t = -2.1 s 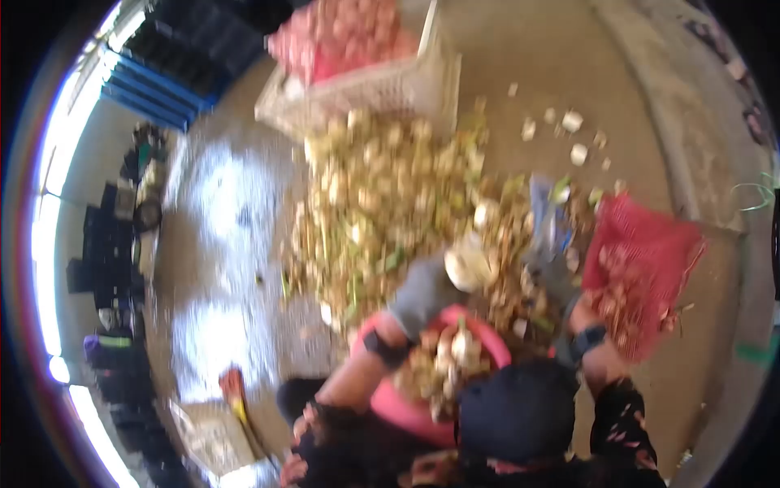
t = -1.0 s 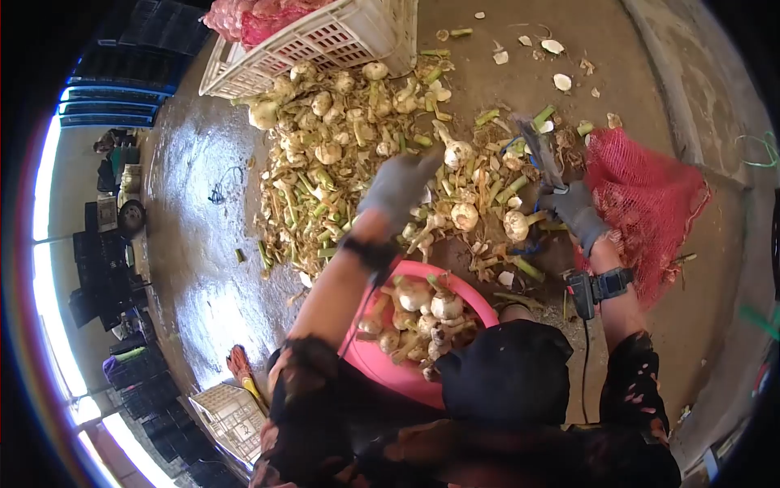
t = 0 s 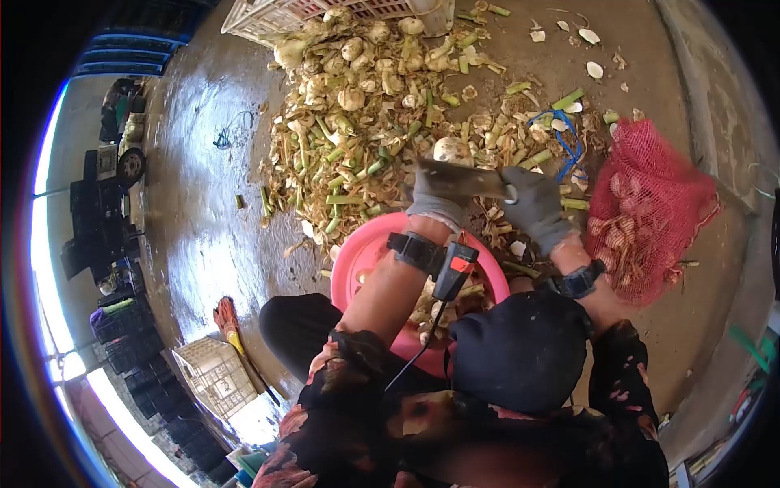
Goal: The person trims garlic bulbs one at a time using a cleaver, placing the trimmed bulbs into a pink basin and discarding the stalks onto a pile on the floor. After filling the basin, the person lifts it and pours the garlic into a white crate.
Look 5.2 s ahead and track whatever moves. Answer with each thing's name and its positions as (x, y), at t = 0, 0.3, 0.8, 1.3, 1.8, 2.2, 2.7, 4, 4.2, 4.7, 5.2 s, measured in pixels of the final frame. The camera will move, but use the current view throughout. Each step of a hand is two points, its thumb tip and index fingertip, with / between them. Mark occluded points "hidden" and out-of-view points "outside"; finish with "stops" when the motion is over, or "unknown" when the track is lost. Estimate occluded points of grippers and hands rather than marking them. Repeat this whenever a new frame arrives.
metal cleaver: (466, 182) (458, 175) (584, 151) (564, 188) (466, 198) (450, 196) (573, 71) hidden hidden (54, 263) (135, 190)
garlic bulb: (452, 152) (451, 156) (459, 265) (459, 265) hidden hidden hidden hidden hidden hidden hidden
garlic bulb: (535, 199) (535, 199) (535, 199) (514, 171) (430, 171) (433, 175) (426, 255) hidden hidden hidden hidden
left hand: (469, 173)/(467, 161) (479, 183)/(470, 182) (537, 203)/(521, 179) (530, 195)/(524, 189) (426, 171)/(438, 163) (457, 195)/(454, 193) (400, 228)/(387, 212) (174, 267)/(176, 241) (187, 255)/(192, 236) (159, 226)/(164, 210) (116, 216)/(114, 195)
right hand: (500, 188)/(506, 179) (492, 187)/(497, 176) (579, 186)/(583, 182) (560, 202)/(564, 193) (505, 201)/(504, 191) (479, 196)/(481, 184) (537, 120)/(535, 112) (159, 232)/(175, 239) (134, 233)/(144, 236) (119, 213)/(130, 213) (119, 207)/(132, 207)

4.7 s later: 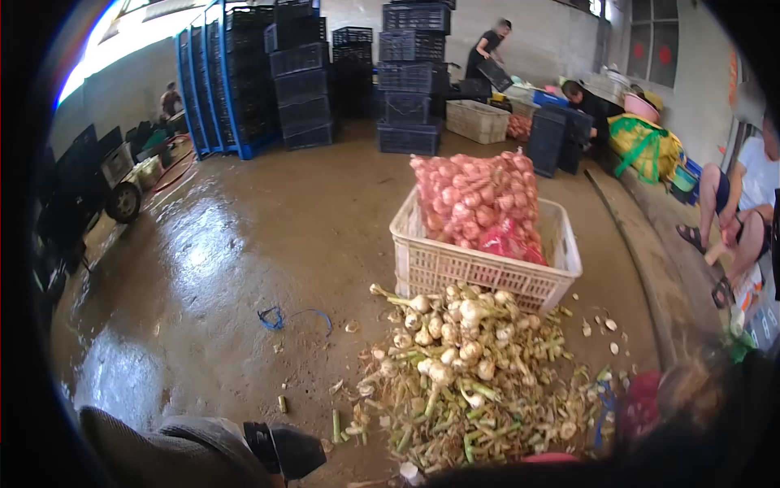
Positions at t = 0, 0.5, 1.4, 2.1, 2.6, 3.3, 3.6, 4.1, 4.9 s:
metal cleaver: (695, 388) (544, 398) (549, 425) (539, 445) (546, 433) (501, 400) (531, 403) (484, 414) (504, 431)
garlic bulb: hidden hidden (473, 311) (463, 426) (462, 434) (455, 423) hidden hidden hidden
garlic bulb: hidden hidden hidden hidden (446, 365) (446, 365) (446, 365) (469, 418) (453, 442)
left hand: (350, 434)/(350, 413) (332, 390)/(335, 349) (487, 302)/(472, 299) (466, 409)/(471, 412) (454, 412)/(468, 423) (475, 431)/(476, 428) (462, 369)/(454, 355) (468, 431)/(464, 425) (472, 448)/(469, 438)
right hand: (561, 413)/(555, 419) (562, 407)/(557, 413) (534, 448)/(539, 455) (529, 451)/(535, 448) (541, 440)/(546, 437) (515, 419)/(518, 416) (541, 424)/(545, 425) (489, 441)/(495, 441) (513, 434)/(516, 434)

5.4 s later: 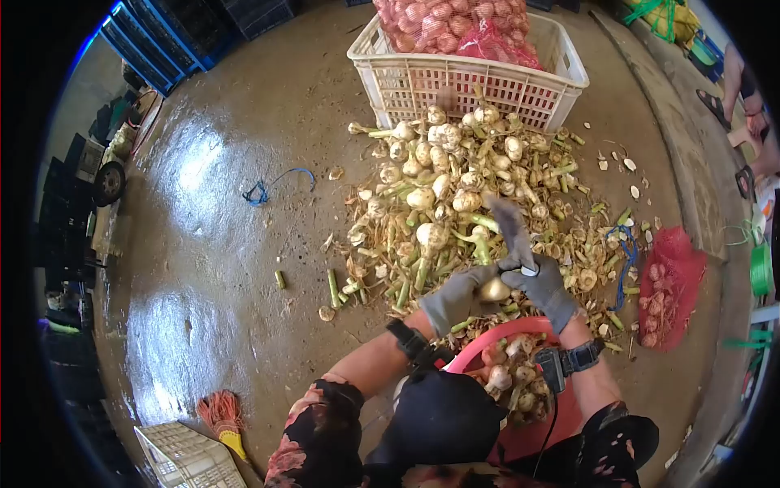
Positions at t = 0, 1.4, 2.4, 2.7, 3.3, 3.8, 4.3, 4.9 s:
metal cleaver: (513, 234) (452, 278) (509, 250) (567, 256) (515, 261) (463, 270) (448, 288) (457, 259)
garlic bulb: (431, 235) (456, 262) (487, 305) hidden hidden hidden hidden hidden
garlic bulb: (420, 198) (420, 198) (420, 198) (420, 198) (392, 247) (457, 304) (433, 259) (430, 255)
left hand: (497, 266)/(507, 268) (460, 298)/(466, 282) (500, 289)/(501, 285) (471, 233)/(484, 214) (405, 244)/(399, 236) (467, 291)/(467, 283) (442, 266)/(439, 253) (455, 265)/(456, 256)
right hand: (508, 270)/(506, 264) (485, 293)/(489, 285) (530, 275)/(529, 271) (564, 288)/(568, 290) (523, 284)/(531, 287) (487, 282)/(487, 278) (481, 291)/(484, 284) (484, 262)/(484, 252)

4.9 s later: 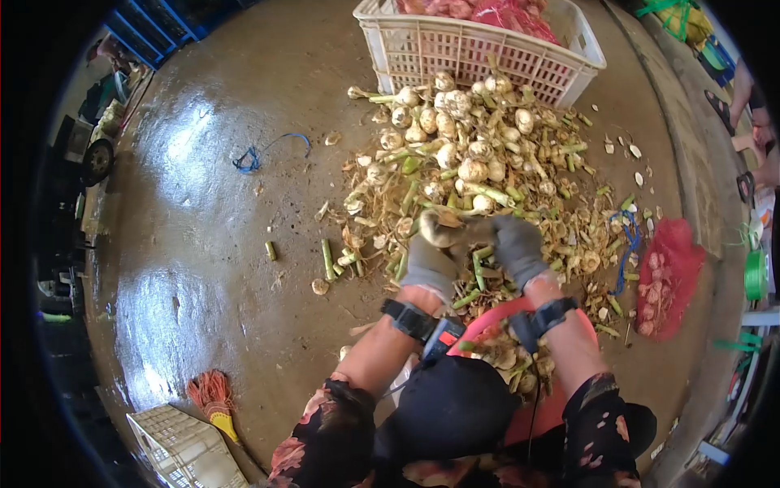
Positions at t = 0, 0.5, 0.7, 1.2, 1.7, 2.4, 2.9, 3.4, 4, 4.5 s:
metal cleaver: (464, 232) (576, 257) (569, 259) (487, 235) (497, 245) (534, 235) (555, 232) (482, 227) (457, 252) (479, 241)
garlic bulb: (447, 155) (448, 154) (449, 154) (464, 214) (478, 242) (500, 258) hidden hidden hidden hidden
garlic bulb: (473, 171) (473, 171) (473, 171) (473, 171) (473, 171) (473, 171) (479, 170) (477, 275) (462, 225) (462, 223)
left hand: (464, 238)/(465, 228) (444, 161)/(449, 136) (449, 172)/(450, 142) (483, 241)/(485, 224) (495, 265)/(492, 241) (509, 229)/(511, 239) (494, 174)/(459, 159) (493, 247)/(495, 251) (477, 246)/(478, 239) (455, 239)/(457, 230)
right hand: (493, 235)/(493, 225) (565, 257)/(572, 263) (564, 263)/(567, 268) (511, 252)/(517, 252) (524, 259)/(524, 253) (524, 243)/(524, 234) (561, 263)/(565, 269) (516, 245)/(516, 238) (493, 258)/(497, 250) (514, 256)/(515, 247)

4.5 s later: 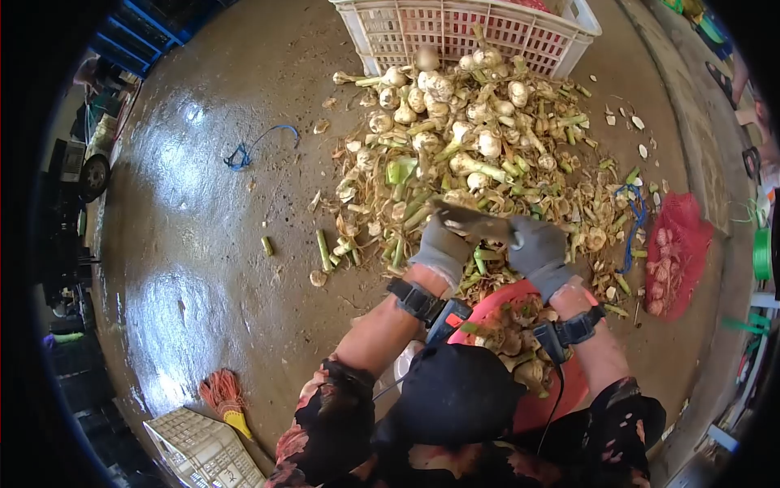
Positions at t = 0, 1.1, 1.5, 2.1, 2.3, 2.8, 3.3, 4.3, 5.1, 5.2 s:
metal cleaver: (474, 223) (558, 214) (520, 221) (469, 235) (451, 226) (591, 207) (563, 214) (450, 233) (571, 205) (556, 199)
garlic bulb: (462, 162) (466, 159) (466, 234) (456, 211) (454, 206) (470, 258) hidden hidden hidden hidden
garlic bulb: hidden hidden (424, 142) (424, 142) (424, 142) (424, 142) (446, 117) (459, 209) hidden hidden
garlic bulb: hidden hidden hidden hidden hidden hidden hidden (362, 159) (349, 167) (348, 167)
left hand: (451, 221)/(453, 212) (466, 159)/(470, 153) (466, 211)/(475, 217) (450, 211)/(461, 215) (469, 233)/(470, 223) (487, 250)/(498, 243) (461, 116)/(450, 111) (473, 233)/(471, 229) (377, 176)/(370, 159) (361, 180)/(353, 168)
right hand: (513, 237)/(513, 228) (566, 241)/(572, 241) (512, 221)/(515, 218) (506, 241)/(509, 234) (489, 238)/(492, 230) (578, 213)/(582, 213) (571, 242)/(577, 243) (491, 239)/(492, 231) (569, 236)/(575, 236) (559, 232)/(563, 229)

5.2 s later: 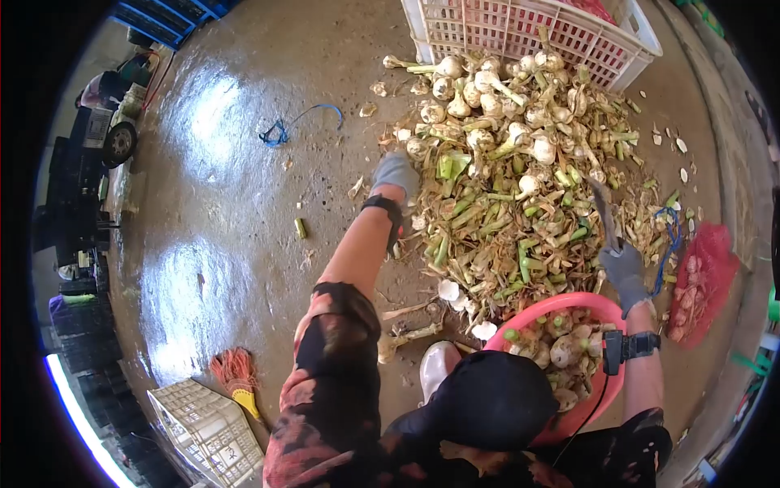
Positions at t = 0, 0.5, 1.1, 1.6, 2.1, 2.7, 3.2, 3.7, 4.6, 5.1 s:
metal cleaver: (604, 216) (531, 229) (603, 194) (567, 221) (596, 235) (594, 236) (510, 240) (623, 242) (578, 209) (536, 222)
garlic bulb: (397, 156) (495, 212) (560, 240) (569, 247) hidden hidden hidden hidden hidden hidden
garlic bulb: hidden (483, 141) (483, 141) (483, 141) (490, 130) (521, 246) (514, 217) (567, 265) hidden hidden
garlic bulb: (528, 184) (528, 184) (528, 184) (528, 184) (528, 184) (528, 184) (528, 184) (528, 184) (552, 194) (534, 209)
left hand: (409, 171)/(401, 158) (512, 235)/(505, 210) (542, 255)/(542, 219) (567, 260)/(569, 253) (479, 144)/(498, 136) (530, 222)/(530, 232) (522, 235)/(522, 225) (568, 261)/(575, 252) (538, 221)/(535, 212) (547, 231)/(551, 230)
right hand: (604, 250)/(607, 247) (538, 248)/(540, 242) (582, 237)/(577, 236) (590, 251)/(589, 244) (605, 263)/(610, 272) (598, 259)/(600, 257) (545, 252)/(551, 243) (615, 247)/(619, 244) (582, 253)/(584, 257) (563, 247)/(564, 239)

